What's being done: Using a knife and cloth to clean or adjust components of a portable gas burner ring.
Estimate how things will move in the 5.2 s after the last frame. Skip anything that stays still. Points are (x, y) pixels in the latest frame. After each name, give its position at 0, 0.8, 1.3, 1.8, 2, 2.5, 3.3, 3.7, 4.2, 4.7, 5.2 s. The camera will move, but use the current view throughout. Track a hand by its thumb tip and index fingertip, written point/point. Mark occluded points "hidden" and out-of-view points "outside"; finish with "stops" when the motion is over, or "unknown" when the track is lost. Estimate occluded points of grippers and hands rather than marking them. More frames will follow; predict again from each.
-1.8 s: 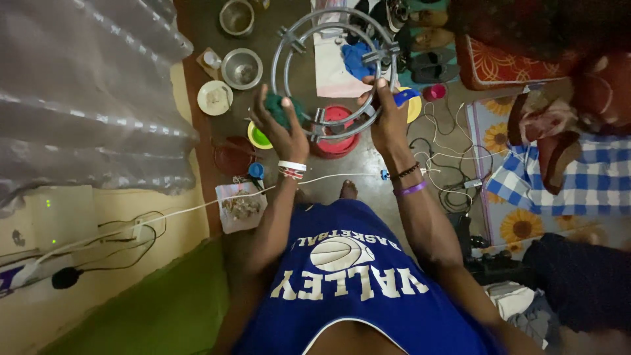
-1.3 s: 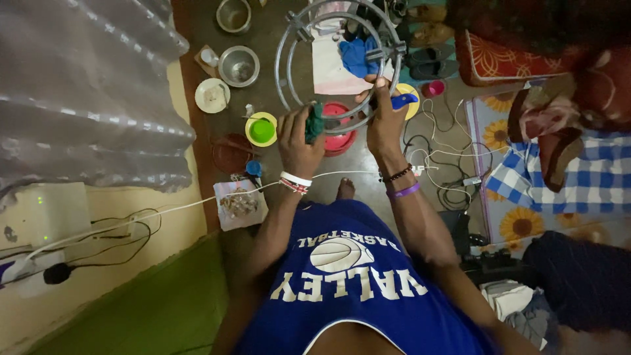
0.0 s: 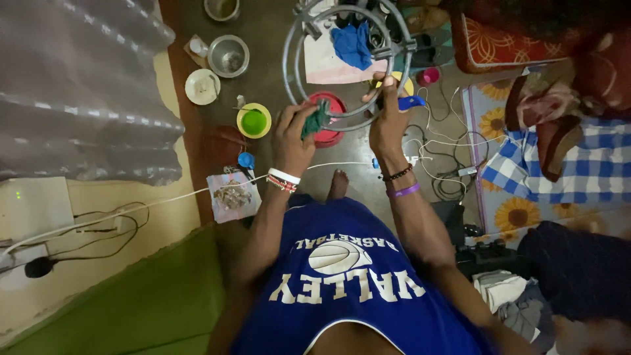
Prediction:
silver metal burner ring grate: (347, 64) (351, 56) (352, 56) (328, 75) (323, 81) (338, 78) (385, 82) (389, 91) (380, 102) (377, 108) (376, 109)
dark green scouring cloth: (315, 120) (329, 121) (360, 121) (346, 127) (343, 132) (348, 132) (375, 130) (376, 134) (368, 140) (364, 144) (361, 144)
blue-handled knife: (400, 105) (399, 104) (397, 105) (382, 122) (374, 127) (377, 132) (398, 138) (397, 143) (385, 149) stops
left hand: (308, 134)/(314, 107) (324, 134)/(333, 102) (346, 135)/(361, 98) (334, 138)/(341, 112) (329, 140)/(336, 116) (337, 141)/(344, 118) (368, 135)/(376, 119) (366, 133)/(376, 125) (360, 139)/(368, 132) (355, 144)/(364, 137) (352, 141)/(362, 137)
right hand: (392, 78)/(376, 78) (392, 79)/(377, 78) (390, 81)/(375, 79) (380, 92)/(375, 93) (366, 102)/(368, 99) (371, 108)/(376, 106) (397, 119)/(400, 119) (400, 125)/(399, 124) (388, 136)/(388, 134) stops

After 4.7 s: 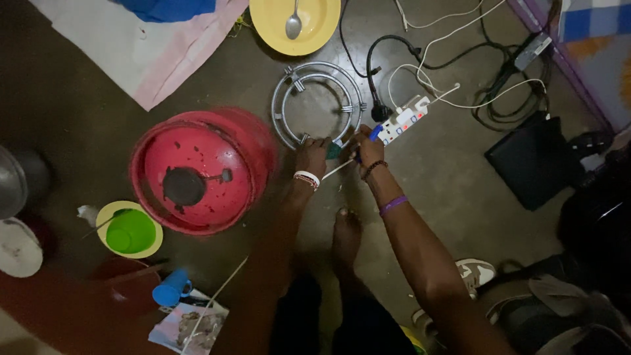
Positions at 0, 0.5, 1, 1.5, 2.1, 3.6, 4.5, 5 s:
silver metal burner ring grate: (317, 106) (315, 108) (325, 147) stops
dark green scouring cloth: (333, 151) (329, 152) (312, 147) (286, 179) (239, 188) (292, 201) (286, 203) (286, 204)
blue-handled knife: (369, 142) (370, 143) (375, 137) (311, 157) (251, 191) (317, 170) (313, 167) (313, 166)
left hand: (321, 158)/(328, 139) (315, 155)/(324, 140) (311, 149)/(311, 134) (283, 176)/(283, 167) (252, 182)/(245, 180) (287, 216)/(281, 185) stops
right hand: (356, 135)/(359, 127) (359, 133)/(359, 126) (373, 119)/(367, 114) (362, 158)/(336, 140) (291, 195)/(281, 189) (289, 169)/(284, 163) stops

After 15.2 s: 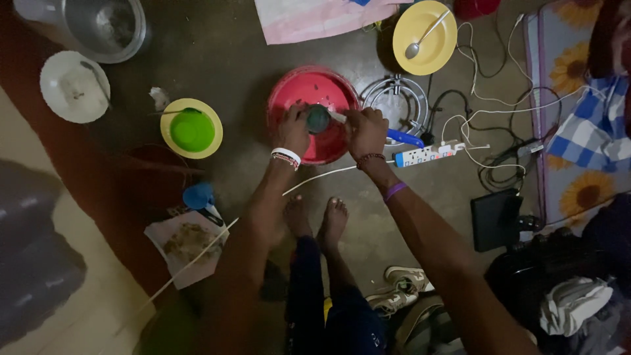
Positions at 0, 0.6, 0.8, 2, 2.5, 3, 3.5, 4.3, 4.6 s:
dark green scouring cloth: (314, 118) (311, 113) (299, 120) (311, 113) (313, 113) (298, 116) (296, 134) (306, 116) (307, 122)
blue-handled knife: (375, 129) (379, 130) (379, 132) (380, 135) (382, 136) (382, 138) (376, 139) (336, 121) (325, 125)
left hand: (301, 126)/(307, 110) (308, 117)/(309, 106) (310, 143)/(306, 133) (312, 142)/(327, 121) (323, 128)/(329, 118) (297, 125)/(302, 115) (298, 145)/(306, 140) (302, 115)/(295, 105) (306, 119)/(299, 110)
right hand: (348, 122)/(346, 114) (353, 122)/(351, 115) (353, 122)/(351, 114) (355, 123)/(354, 116) (357, 124)/(357, 115) (357, 125)/(355, 117) (354, 126)/(353, 117) (332, 117)/(334, 114) (323, 122)/(324, 118)

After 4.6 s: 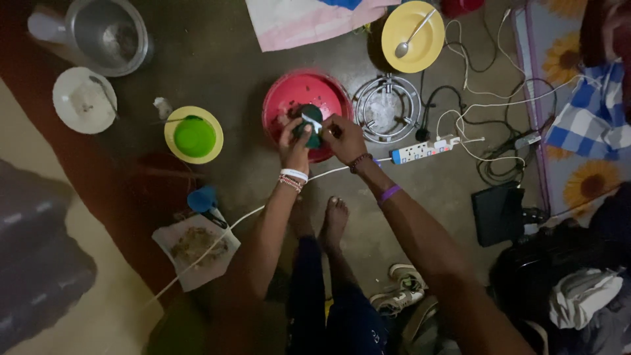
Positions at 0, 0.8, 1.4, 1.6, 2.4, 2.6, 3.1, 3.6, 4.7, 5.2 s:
dark green scouring cloth: (309, 130) (295, 117) (305, 111) (308, 116) (318, 134) (314, 130) (304, 119) (316, 136) (343, 132) (317, 155)
blue-handled knife: (326, 132) (356, 141) (354, 133) (353, 134) (357, 134) (358, 135) (359, 137) (360, 137) (370, 137) (352, 136)
left hand: (308, 128)/(301, 120) (299, 117)/(288, 111) (319, 128)/(326, 118) (318, 122)/(325, 113) (323, 158)/(323, 155) (302, 157)/(306, 151) (308, 117)/(303, 107) (311, 129)/(307, 124) (331, 145)/(343, 131) (305, 170)/(309, 152)
right hand: (324, 130)/(325, 125) (338, 128)/(341, 124) (351, 127)/(354, 125) (350, 128)/(354, 126) (354, 129)/(356, 128) (355, 129)/(358, 127) (357, 132)/(358, 131) (357, 133)/(359, 132) (369, 132)/(371, 132) (346, 131)/(349, 126)

